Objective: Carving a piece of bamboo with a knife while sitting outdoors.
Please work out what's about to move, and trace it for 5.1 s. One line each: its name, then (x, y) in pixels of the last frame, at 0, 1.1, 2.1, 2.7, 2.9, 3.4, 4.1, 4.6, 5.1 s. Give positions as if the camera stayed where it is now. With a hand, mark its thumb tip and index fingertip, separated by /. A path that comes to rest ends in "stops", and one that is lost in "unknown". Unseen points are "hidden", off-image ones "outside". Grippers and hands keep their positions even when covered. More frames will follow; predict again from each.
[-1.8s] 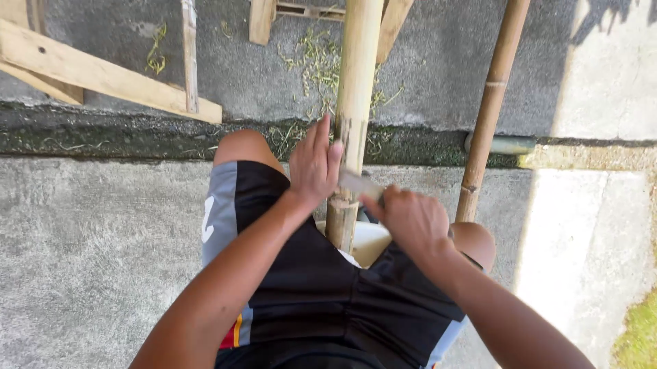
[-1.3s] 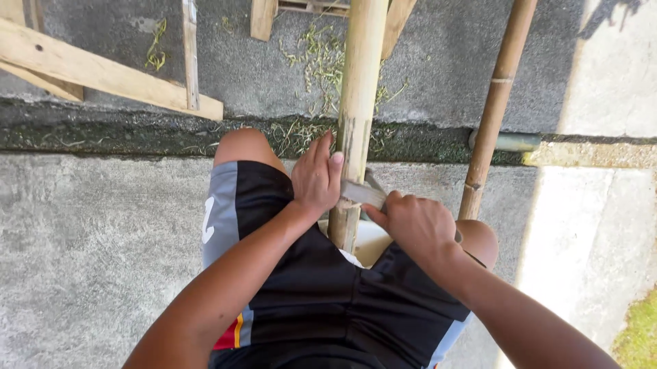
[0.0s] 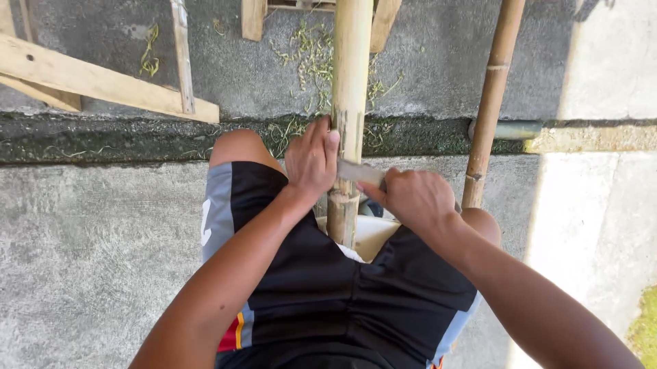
knife with dark handle: (376, 176) (381, 181) (382, 141) (382, 147) (383, 168) (382, 124) (382, 178) (385, 185) (382, 198)
left hand: (332, 132)/(328, 117) (339, 141)/(323, 116) (339, 94)/(338, 89) (342, 103)/(320, 80) (346, 125)/(310, 89) (344, 73)/(329, 56) (345, 136)/(327, 111) (349, 144)/(328, 117) (343, 156)/(326, 130)
right hand: (360, 184)/(400, 189) (369, 196)/(402, 193) (358, 148)/(404, 158) (362, 155)/(405, 162) (360, 176)/(404, 184) (361, 132)/(402, 141) (360, 184)/(399, 190) (364, 193)/(403, 189) (362, 204)/(402, 208)

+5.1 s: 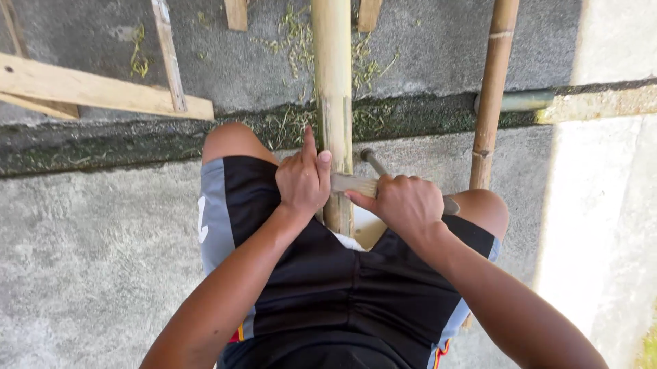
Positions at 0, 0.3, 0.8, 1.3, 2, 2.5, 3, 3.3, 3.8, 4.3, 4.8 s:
knife with dark handle: (370, 189) (363, 158) (366, 161) (364, 172) (361, 114) (364, 172) (365, 114) (361, 173) (360, 135) (357, 123) (359, 99)
left hand: (326, 150)/(308, 125) (319, 117)/(305, 96) (319, 126)/(307, 105) (316, 131)/(305, 112) (311, 60)/(304, 45) (319, 133)/(295, 104) (317, 66)/(299, 44) (310, 129)/(295, 103) (309, 96)/(308, 77) (309, 79)/(301, 61) (310, 49)/(294, 26)
right hand: (349, 196)/(392, 196) (342, 166)/(386, 173) (343, 175)/(389, 177) (342, 180)/(390, 186) (332, 120)/(385, 134) (343, 182)/(390, 190) (334, 130)/(385, 137) (337, 182)/(384, 186) (331, 147)/(382, 154) (329, 138)/(382, 148) (332, 116)/(384, 128)

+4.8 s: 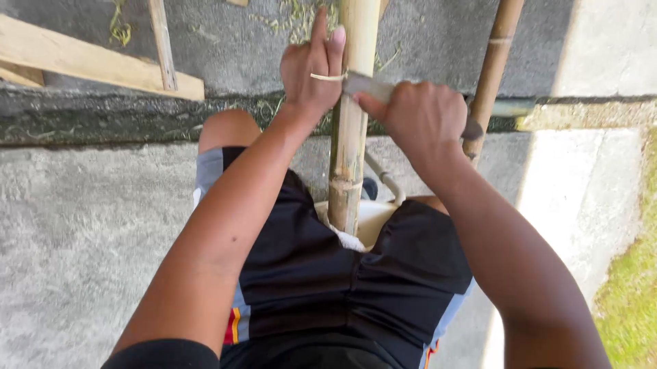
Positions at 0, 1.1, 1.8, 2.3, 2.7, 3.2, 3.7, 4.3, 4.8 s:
knife with dark handle: (384, 92) (391, 127) (388, 99) (391, 72) (392, 93) (448, 142) (435, 163) (423, 191) (372, 253)
thick pale scraped bamboo pole: (356, 74) (356, 74) (356, 74) (356, 74) (356, 74) (357, 71) (332, 80) (344, 88) (348, 86)
left hand: (339, 34)/(320, 7) (343, 74)/(321, 49) (342, 47)/(320, 19) (354, 1)/outside (353, 44)/outside (397, 133)/(382, 93) (331, 29)/(343, 56) (321, 143)/(357, 156) (346, 186)/(333, 153)
right hand: (357, 107)/(406, 125) (366, 136)/(413, 149) (359, 110)/(413, 127) (364, 73)/(415, 91) (365, 105)/(413, 116) (442, 141)/(434, 168) (422, 166)/(422, 179) (424, 203)/(412, 220) (367, 277)/(373, 279)

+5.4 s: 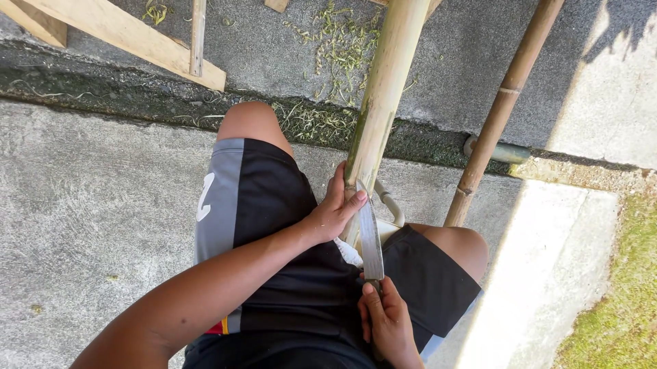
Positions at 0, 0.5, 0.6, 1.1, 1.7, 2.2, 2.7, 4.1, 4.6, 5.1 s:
knife with dark handle: (373, 266) (372, 265) (373, 266) (370, 264) (372, 266) (371, 267) (370, 261) (369, 253) stops
left hand: (363, 192)/(346, 158) (366, 190)/(353, 158) (367, 192)/(351, 158) (366, 189)/(355, 157) (370, 189)/(357, 158) (371, 187)/(356, 155) (369, 181)/(361, 154) (371, 170)/(370, 156) stops
right hand: (367, 285)/(359, 278) (364, 281)/(357, 276) (366, 283)/(358, 276) (361, 281)/(355, 275) (362, 283)/(356, 277) (362, 284)/(354, 279) (359, 277)/(353, 273) (357, 269)/(353, 263) stops

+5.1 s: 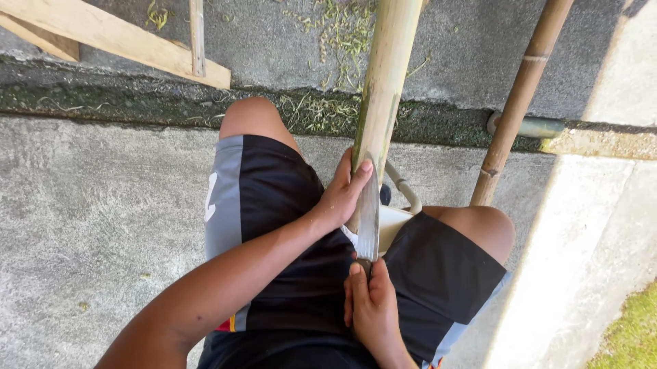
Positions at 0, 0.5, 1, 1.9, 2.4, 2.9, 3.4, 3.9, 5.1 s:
knife with dark handle: (366, 249) (368, 249) (372, 242) (374, 262) (370, 259) (369, 253) stops
left hand: (367, 162)/(371, 150) (369, 163)/(370, 147) (368, 155)/(365, 139) (370, 176)/(362, 150) (367, 176)/(359, 152) (366, 166)/(365, 147) stops
right hand: (355, 266)/(351, 259) (357, 265)/(353, 256) (364, 257)/(356, 251) (363, 280)/(357, 274) (359, 278)/(354, 272) (359, 271)/(354, 264) (359, 268)/(354, 266) (363, 274)/(356, 269) (359, 267)/(354, 264)

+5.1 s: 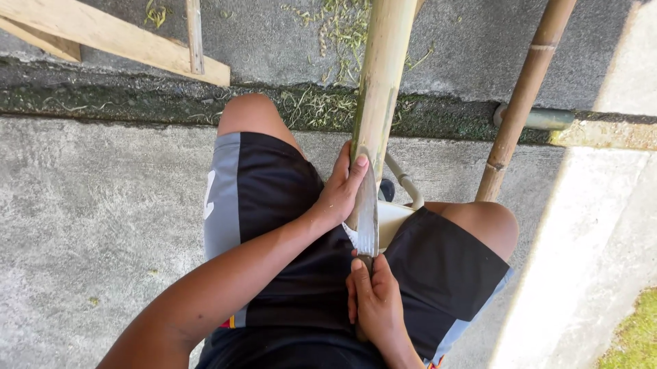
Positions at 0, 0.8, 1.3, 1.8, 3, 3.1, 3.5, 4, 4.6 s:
knife with dark handle: (368, 244) (365, 240) (375, 224) (429, 217) (352, 199) (352, 199) (357, 192) (368, 202) (374, 203)
left hand: (361, 157)/(364, 139) (360, 152)/(362, 137) (349, 139)/(369, 138) (337, 110)/(366, 120) (329, 143)/(362, 150) (330, 142)/(363, 149) (334, 136)/(364, 142) (336, 150)/(359, 150) (342, 153)/(362, 151)
right hand: (356, 262)/(350, 259) (355, 257)/(350, 252) (366, 245)/(358, 241) (418, 228)/(409, 225) (346, 215)/(343, 233) (345, 212)/(342, 230) (351, 205)/(351, 224) (363, 217)/(365, 237) (370, 219)/(376, 243)

